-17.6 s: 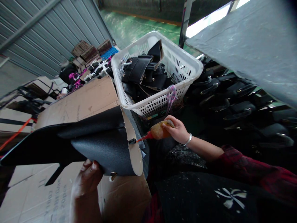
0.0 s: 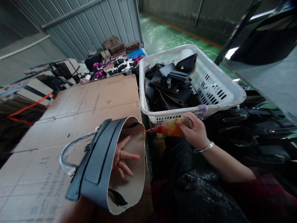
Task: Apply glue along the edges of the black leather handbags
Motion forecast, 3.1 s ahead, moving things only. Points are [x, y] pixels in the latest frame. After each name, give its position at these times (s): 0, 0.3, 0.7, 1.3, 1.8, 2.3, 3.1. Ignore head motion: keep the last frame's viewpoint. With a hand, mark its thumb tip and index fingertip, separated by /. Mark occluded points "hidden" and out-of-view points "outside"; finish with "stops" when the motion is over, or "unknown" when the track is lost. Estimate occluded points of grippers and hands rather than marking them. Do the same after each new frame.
amber glue bottle with red nozzle: [172, 128] [171, 131] [173, 142] [177, 149] [171, 131] [172, 150] [176, 160]
right hand: [177, 123]/[181, 125] [175, 125]/[179, 127] [176, 135]/[180, 137] [181, 141]/[184, 142] [175, 125]/[178, 126] [175, 142]/[178, 144] [183, 155]/[187, 155]

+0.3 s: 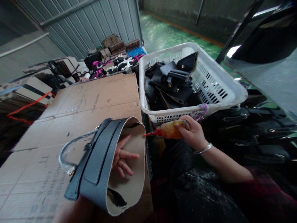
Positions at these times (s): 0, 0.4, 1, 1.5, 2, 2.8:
amber glue bottle with red nozzle: [171, 130] [173, 141] [177, 149] [171, 130] [172, 149] [176, 159]
left hand: [114, 151]/[129, 137] [117, 145]/[130, 137] [117, 149]/[131, 137] [118, 150]/[130, 138] [121, 147]/[130, 137] [119, 153]/[130, 138]
right hand: [175, 125]/[179, 126] [176, 135]/[180, 136] [181, 140]/[184, 141] [175, 124]/[178, 126] [175, 141]/[178, 143] [183, 154]/[187, 155]

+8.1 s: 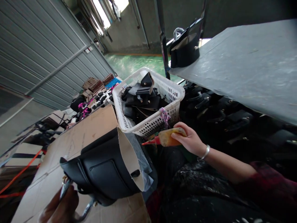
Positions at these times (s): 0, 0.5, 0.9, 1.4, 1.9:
amber glue bottle with red nozzle: [168, 138] [152, 136] [147, 135] [149, 138] [149, 138]
left hand: [78, 187]/[70, 183] [84, 173]/[78, 172] [85, 174]/[80, 172] [86, 175]/[80, 172] unknown
right hand: [171, 134]/[175, 132] [154, 132]/[159, 132] [149, 132]/[153, 131] [151, 135]/[154, 133] [150, 135]/[153, 133]

